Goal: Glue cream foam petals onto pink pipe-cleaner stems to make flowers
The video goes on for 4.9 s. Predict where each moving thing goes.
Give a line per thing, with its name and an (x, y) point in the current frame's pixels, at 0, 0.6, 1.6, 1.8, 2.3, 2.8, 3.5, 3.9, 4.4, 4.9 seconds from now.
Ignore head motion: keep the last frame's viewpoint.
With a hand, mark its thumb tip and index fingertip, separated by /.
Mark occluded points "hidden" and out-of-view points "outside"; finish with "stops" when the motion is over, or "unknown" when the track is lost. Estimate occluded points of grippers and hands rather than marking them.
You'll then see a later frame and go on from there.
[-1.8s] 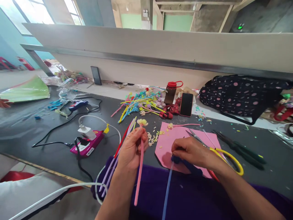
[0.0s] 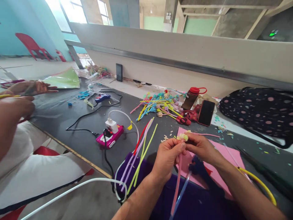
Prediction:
pink pipe-cleaner flower with cream petals: (180, 171) (200, 167) (208, 174) (208, 174) (209, 175) (207, 175) (209, 176) (208, 176) (207, 174) (208, 179)
left hand: (186, 144)/(186, 150) (205, 140)/(203, 147) (213, 146)/(209, 152) (214, 146)/(210, 152) (214, 147)/(210, 152) (213, 146)/(209, 152) (215, 148)/(209, 152) (214, 147)/(208, 152) (213, 146)/(207, 152) (214, 148)/(209, 155)
right hand: (183, 145)/(183, 148) (211, 148)/(210, 142) (215, 150)/(213, 152) (215, 151)/(214, 151) (216, 149)/(214, 152) (216, 148)/(213, 151) (216, 150)/(218, 156) (214, 150)/(217, 156) (219, 144)/(214, 150) (217, 150)/(214, 150)

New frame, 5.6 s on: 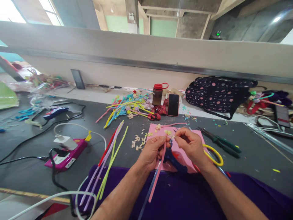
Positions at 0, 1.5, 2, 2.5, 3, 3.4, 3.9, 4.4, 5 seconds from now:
pink pipe-cleaner flower with cream petals: (161, 165) (167, 161) (165, 161) (165, 160) (154, 151) (149, 148) (156, 157) (159, 158) (159, 157)
blue hot glue gun: (172, 158) (172, 158) (172, 158) (172, 158) (168, 154) (172, 150) (186, 148) (183, 151) (183, 150)
left hand: (167, 137)/(169, 141) (164, 138)/(167, 137) (167, 138)/(169, 146) (168, 138)/(169, 148) (157, 132)/(156, 136) (150, 129)/(151, 132) (157, 133)/(159, 137) (159, 134)/(161, 140) (160, 134)/(161, 141)
right hand: (176, 138)/(176, 140) (170, 144)/(172, 146) (171, 141)/(171, 143) (172, 142)/(171, 144) (171, 162)/(177, 156) (177, 156)/(177, 155) (187, 155)/(175, 160) (183, 162)/(174, 160) (181, 163)/(180, 172)

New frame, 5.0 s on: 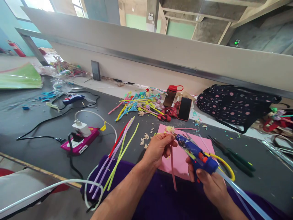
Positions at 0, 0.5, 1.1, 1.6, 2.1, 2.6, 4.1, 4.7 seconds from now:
pink pipe-cleaner flower with cream petals: (172, 159) (172, 159) (171, 158) (171, 158) (171, 158) (169, 155) (169, 162) (165, 169)
blue hot glue gun: (197, 156) (196, 156) (195, 155) (194, 155) (195, 154) hidden (183, 164) (183, 164)
left hand: (175, 135)/(175, 143) (174, 135)/(175, 143) (174, 135)/(174, 143) (174, 134)/(175, 143) (175, 134)/(175, 143) (170, 131)/(170, 138) (178, 139)/(177, 148) (181, 150)/(181, 157)
right hand: (195, 169)/(192, 179) (194, 167)/(187, 166) stops

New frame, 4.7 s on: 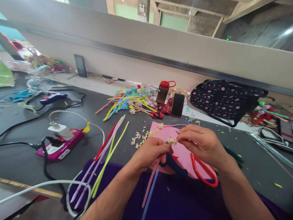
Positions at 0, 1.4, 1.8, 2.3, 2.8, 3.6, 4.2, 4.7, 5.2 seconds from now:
pink pipe-cleaner flower with cream petals: (154, 171) (150, 178) (151, 177) (151, 177) (151, 176) (151, 175) (150, 176) (150, 176) (160, 167)
left hand: (172, 149)/(172, 157) (173, 159)/(168, 165) (172, 158)/(168, 165) (170, 156)/(168, 164) (170, 155)/(169, 163) (170, 154)/(166, 162) (170, 154)/(170, 162) (171, 154)/(172, 161) (171, 141)/(171, 146)
right hand: (182, 140)/(177, 142) (177, 150)/(176, 153) (176, 149)/(176, 153) (176, 149)/(176, 153) (175, 150)/(177, 153) (176, 148)/(176, 151) (183, 147)/(172, 149) (182, 146)/(173, 148) (187, 137)/(185, 137)

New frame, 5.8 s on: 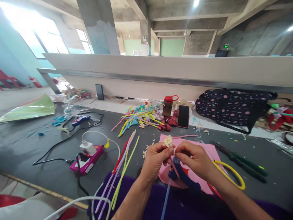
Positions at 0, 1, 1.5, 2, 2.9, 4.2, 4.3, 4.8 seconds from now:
pink pipe-cleaner flower with cream petals: (171, 159) (174, 154) (174, 159) (178, 160) (167, 172) (176, 160) (175, 160) (179, 167)
left hand: (173, 149)/(174, 148) (170, 148)/(171, 147) (177, 152)/(175, 154) (177, 155)/(178, 158) (173, 148)/(171, 154) (174, 152)/(174, 146) (173, 150)/(173, 147) (174, 149)/(172, 150)
right hand: (177, 155)/(176, 157) (173, 158)/(173, 162) (181, 154)/(179, 141) (185, 154)/(181, 143) (181, 150)/(177, 147) (172, 154)/(172, 160) (172, 154)/(172, 159) (174, 152)/(174, 161)

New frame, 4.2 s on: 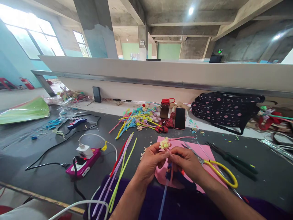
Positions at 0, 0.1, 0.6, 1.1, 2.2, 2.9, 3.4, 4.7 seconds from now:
pink pipe-cleaner flower with cream petals: (172, 160) (172, 160) (175, 167) (177, 168) (174, 163) (175, 156) (177, 154) (174, 166)
left hand: (170, 153)/(170, 147) (170, 151)/(170, 148) (170, 150)/(168, 151) (167, 151)/(168, 146) (165, 150)/(166, 150) (168, 150)/(167, 152) (166, 149)/(166, 148) (171, 148)/(171, 152)
right hand: (169, 155)/(169, 160) (169, 155)/(169, 160) (170, 153)/(171, 161) (172, 153)/(171, 157) (169, 154)/(170, 162) (173, 153)/(171, 157) (174, 151)/(173, 155) (169, 157)/(169, 164)

